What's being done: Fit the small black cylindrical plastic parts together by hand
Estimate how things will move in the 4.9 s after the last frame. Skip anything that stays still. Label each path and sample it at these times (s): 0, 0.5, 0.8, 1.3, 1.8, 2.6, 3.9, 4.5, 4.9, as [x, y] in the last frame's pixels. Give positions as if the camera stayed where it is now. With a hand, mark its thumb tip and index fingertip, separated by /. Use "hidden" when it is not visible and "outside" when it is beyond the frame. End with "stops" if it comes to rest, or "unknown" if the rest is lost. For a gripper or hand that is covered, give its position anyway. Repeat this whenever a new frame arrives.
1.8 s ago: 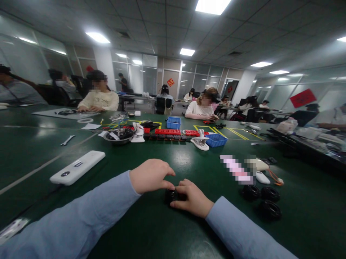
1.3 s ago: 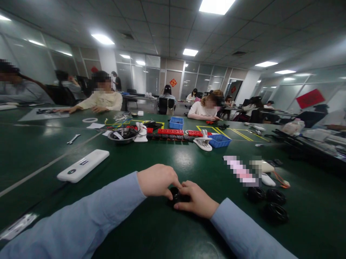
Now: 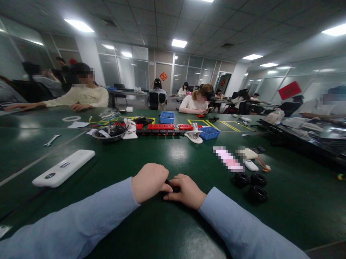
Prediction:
black cylindrical plastic part assembly: [169, 185] [166, 189] [165, 191] [166, 187] [166, 187] [167, 185] [167, 190] stops
left hand: [171, 189]/[162, 182] [179, 184]/[158, 178] [170, 185]/[169, 172] [163, 190]/[175, 185] [164, 190]/[173, 185] [171, 192]/[162, 182] [163, 194]/[172, 186] [164, 193]/[172, 186] [167, 194]/[170, 185]

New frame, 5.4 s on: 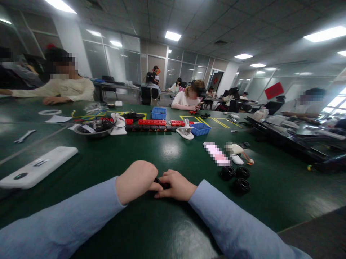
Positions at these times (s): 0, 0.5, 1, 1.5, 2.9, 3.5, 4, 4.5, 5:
black cylindrical plastic part assembly: [158, 183] [156, 190] [157, 187] [156, 185] hidden [155, 184] stops
left hand: [161, 188]/[150, 182] [163, 180]/[157, 170] [150, 189]/[164, 182] [150, 190]/[161, 183] [165, 185]/[150, 180] unknown

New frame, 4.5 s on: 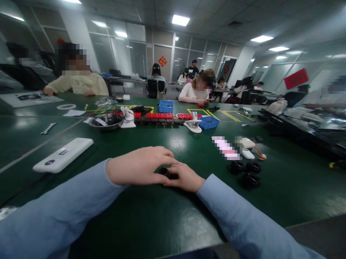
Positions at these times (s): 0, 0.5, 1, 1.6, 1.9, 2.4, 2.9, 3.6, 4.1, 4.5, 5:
left hand: [170, 181]/[179, 168] [160, 175]/[172, 172] [168, 180]/[159, 169] [175, 171]/[155, 168] [158, 182]/[170, 173] [160, 179]/[167, 173] [160, 181]/[167, 174] [167, 184]/[161, 174] [181, 177]/[158, 175] [164, 180]/[174, 169] [161, 180]/[171, 175]

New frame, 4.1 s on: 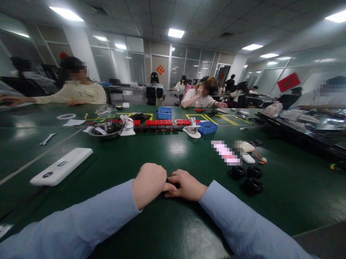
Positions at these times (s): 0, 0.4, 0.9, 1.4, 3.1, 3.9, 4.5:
left hand: [181, 185]/[158, 184] [165, 189]/[174, 177] [161, 189]/[172, 184] [161, 188]/[171, 183] [176, 173]/[157, 171] [162, 187]/[171, 181] [163, 186]/[168, 182]
right hand: [164, 199]/[170, 191] [165, 197]/[166, 188] [165, 197]/[164, 185] [165, 197]/[164, 187] stops

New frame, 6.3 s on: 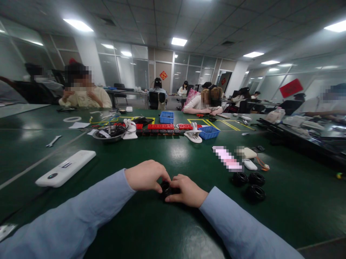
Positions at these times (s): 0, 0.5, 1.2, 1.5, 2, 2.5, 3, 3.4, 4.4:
left hand: [161, 192]/[171, 185] [161, 192]/[170, 185] [162, 193]/[168, 185] [163, 193]/[166, 186] [165, 192]/[162, 185] [178, 181]/[155, 181] [163, 195]/[173, 188] stops

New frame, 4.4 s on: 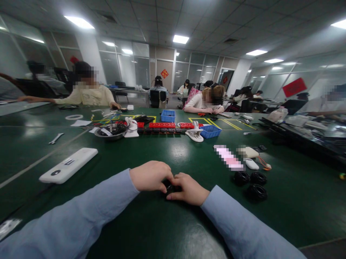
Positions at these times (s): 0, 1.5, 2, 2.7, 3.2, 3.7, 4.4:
left hand: [166, 192]/[174, 185] [174, 184]/[174, 172] [163, 191]/[171, 184] [164, 192]/[169, 184] [166, 192]/[166, 183] [169, 193]/[162, 182] [174, 191]/[168, 179]

